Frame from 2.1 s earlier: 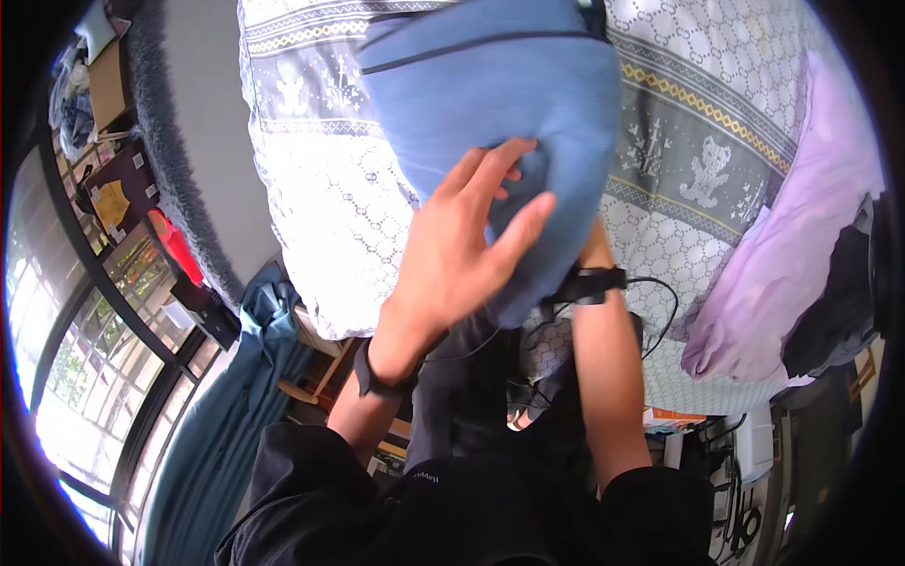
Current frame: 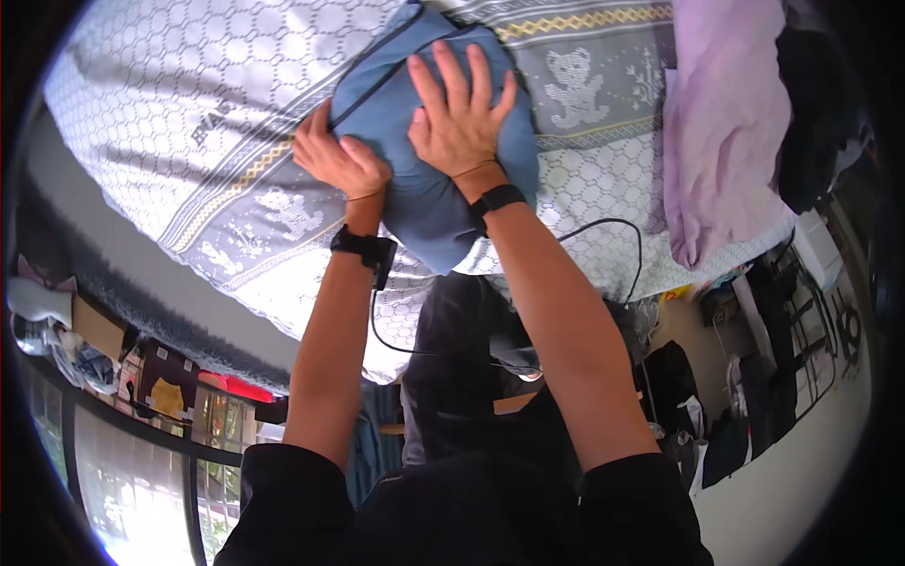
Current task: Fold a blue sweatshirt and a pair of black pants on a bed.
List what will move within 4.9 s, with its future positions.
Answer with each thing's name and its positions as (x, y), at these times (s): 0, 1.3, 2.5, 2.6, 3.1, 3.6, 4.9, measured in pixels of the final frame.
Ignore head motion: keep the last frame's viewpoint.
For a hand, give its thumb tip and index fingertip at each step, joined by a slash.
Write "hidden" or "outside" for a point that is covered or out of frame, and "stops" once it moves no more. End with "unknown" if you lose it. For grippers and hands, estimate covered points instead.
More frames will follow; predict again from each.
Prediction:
blue sweatshirt: (431, 139) (414, 158) (443, 175) stops
black pants: hidden hidden (767, 84) (763, 97) (593, 390) (613, 413) (514, 468)
left hand: (349, 133)/(328, 100) (305, 127)/(282, 94) (460, 279)/(463, 259) (480, 302)/(484, 283) (581, 480)/(582, 463) (602, 501)/(576, 498) (497, 531)/(492, 552)
right hand: (419, 110)/(413, 64) (379, 124)/(388, 63) (727, 235)/(745, 211) (714, 261)/(732, 235) (619, 546)/(628, 536) (627, 523)/(624, 511) (518, 564)/outside

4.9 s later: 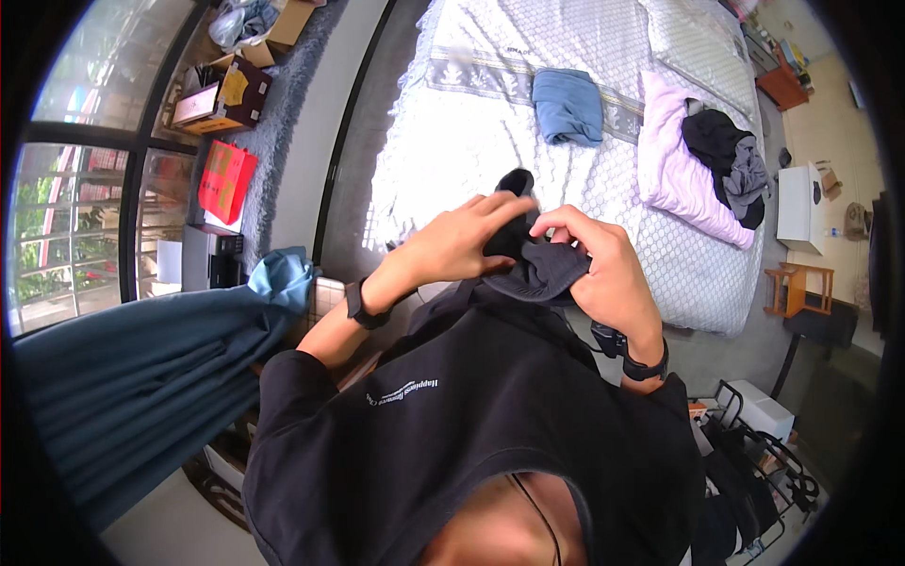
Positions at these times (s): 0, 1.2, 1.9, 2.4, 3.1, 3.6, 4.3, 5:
black pants: (530, 258) (468, 195) stops
left hand: (510, 262)/(535, 199) (508, 169)/(500, 150) (510, 178)/(504, 160) (510, 177)/(504, 159) (516, 174)/(512, 154) stops
right hand: (562, 262)/(546, 233) (570, 131)/(563, 145) (580, 158)/(574, 163) (565, 122)/(568, 118) (561, 129)/(577, 120) (558, 170)/(561, 162) (543, 134)/(533, 144) (526, 168)/(521, 177)

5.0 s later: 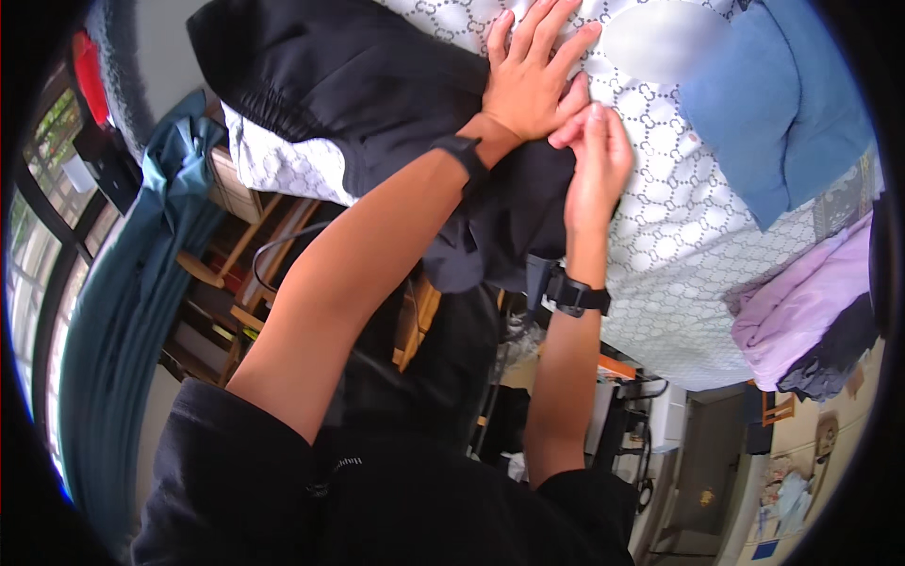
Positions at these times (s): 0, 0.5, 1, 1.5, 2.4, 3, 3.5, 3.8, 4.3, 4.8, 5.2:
black pants: (396, 113) (396, 113) (396, 113) (396, 113) (396, 113) (396, 113) (416, 147) (405, 218) (342, 558) (342, 548) (361, 536)
left hand: (580, 80)/(592, 30) (579, 120)/(564, 112) (579, 109)/(567, 109) (568, 139)/(564, 134) (571, 117)/(567, 123) (573, 93)/(569, 105) (411, 86)/(422, 31) (374, 175)/(367, 141) (304, 523)/(293, 497) (284, 537)/(313, 505) (287, 528)/(321, 510)
right hand: (601, 110)/(574, 122) (577, 104)/(572, 101) (577, 99)/(570, 109) (568, 124)/(568, 130) (572, 113)/(563, 119) (603, 108)/(579, 118) (475, 163)/(526, 125) (485, 215)/(502, 226) outside (374, 541)/(416, 549) (366, 500)/(409, 484)

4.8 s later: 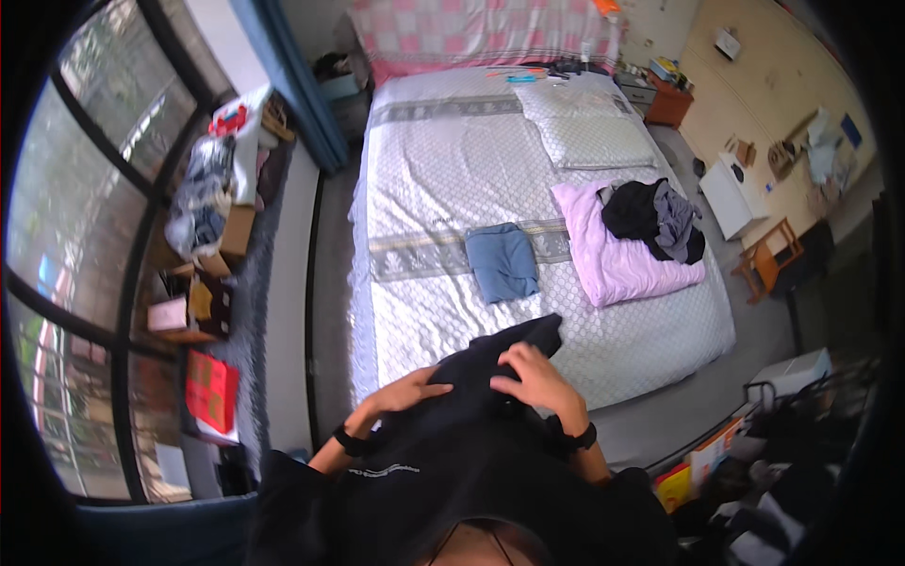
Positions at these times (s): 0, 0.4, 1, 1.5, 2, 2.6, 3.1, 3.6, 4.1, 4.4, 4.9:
black pants: (478, 375) (490, 380) (487, 371) (508, 381) (505, 389) (462, 224) (469, 132) (487, 373) (490, 376) (497, 319) (527, 348)
left hand: (453, 388)/(461, 377) (460, 434)/(467, 383) (471, 364)/(485, 355) (503, 423)/(480, 391) (469, 444)/(478, 418) (294, 194)/(311, 161) (282, 199)/(313, 152) (441, 424)/(445, 415) (443, 423)/(446, 413) (398, 326)/(411, 299) (460, 359)/(456, 328)
right hand: (496, 382)/(504, 361) (500, 417)/(503, 387) (506, 398)/(508, 357) (537, 381)/(531, 345) (571, 370)/(549, 365) (558, 96)/(530, 90) (636, 86)/(601, 67) (563, 404)/(556, 396) (569, 389)/(562, 380) (616, 294)/(595, 274) (577, 353)/(562, 326)

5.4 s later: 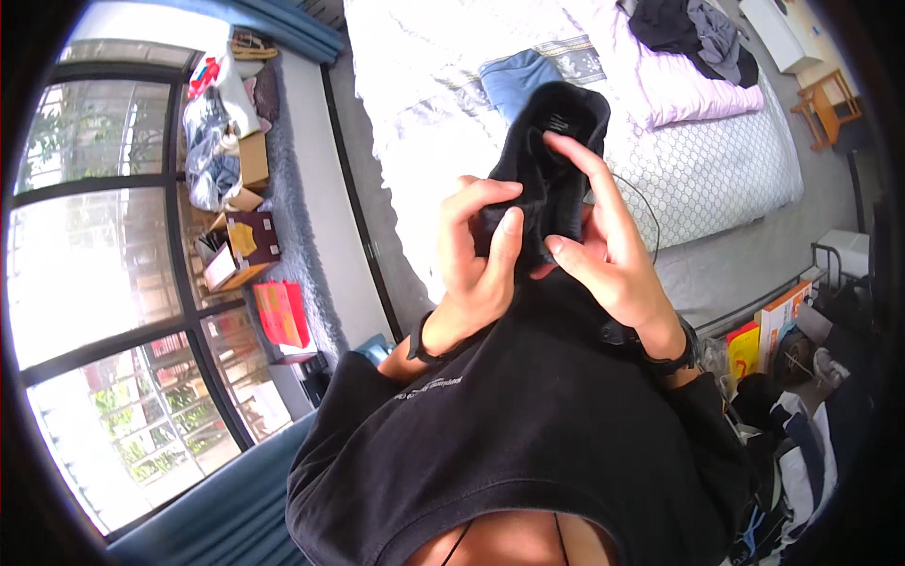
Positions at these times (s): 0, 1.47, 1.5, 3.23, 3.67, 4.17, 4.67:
black pants: (549, 177) (555, 181) (555, 181) (614, 112) (670, 137) (689, 165) (691, 183)
left hand: (519, 220)/(499, 181) (529, 240)/(521, 181) (529, 239)/(523, 181) (501, 163)/(502, 136) (509, 173)/(517, 161) (525, 238)/(525, 220) (513, 220)/(501, 221)
right hand: (552, 244)/(558, 147) (562, 197)/(575, 198) (562, 195)/(577, 196) (662, 145)/(679, 111) (779, 125)/(786, 100) (828, 157)/(834, 143) (843, 205)/(867, 195)

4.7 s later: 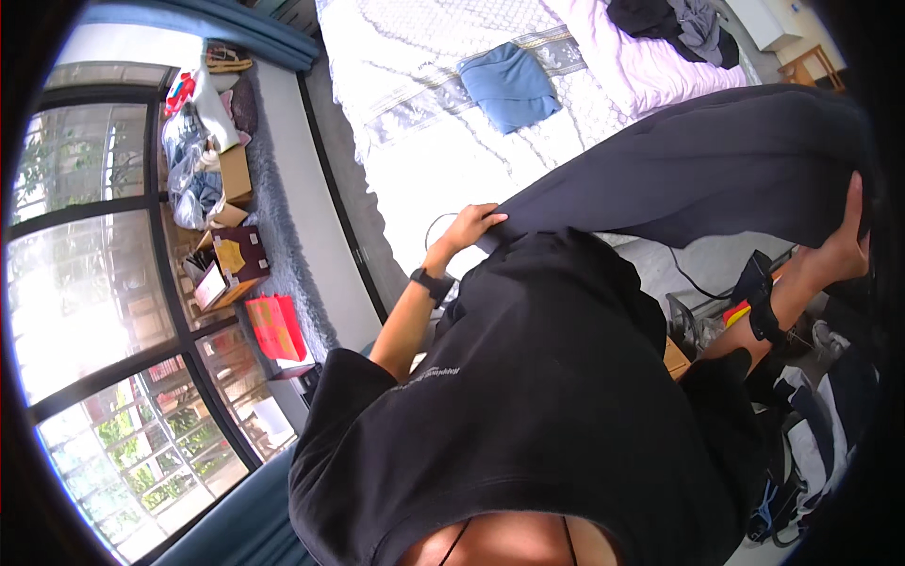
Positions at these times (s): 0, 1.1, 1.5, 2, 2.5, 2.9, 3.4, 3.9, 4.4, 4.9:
black pants: (686, 170) (665, 211) (613, 184) (626, 208) (609, 209) (600, 199) (609, 201) (598, 176) (508, 135) (526, 152)
left hand: (505, 216)/(492, 218) (465, 276)/(465, 266) (409, 220)/(410, 209) (425, 290)/(443, 275) (433, 240)/(432, 233) (413, 208)/(423, 203) (468, 257)/(466, 238) (437, 147)/(450, 144) (526, 148)/(510, 147) (521, 164)/(516, 148)
right hand: (838, 186)/(861, 174) (851, 223)/(857, 223) (841, 193)/(844, 202) (811, 206)/(813, 215) (795, 189)/(796, 195) (783, 173)/(788, 187) (771, 169)/(778, 186) (744, 124)/(773, 143) (501, 205)/(510, 183) (503, 247)/(492, 196)

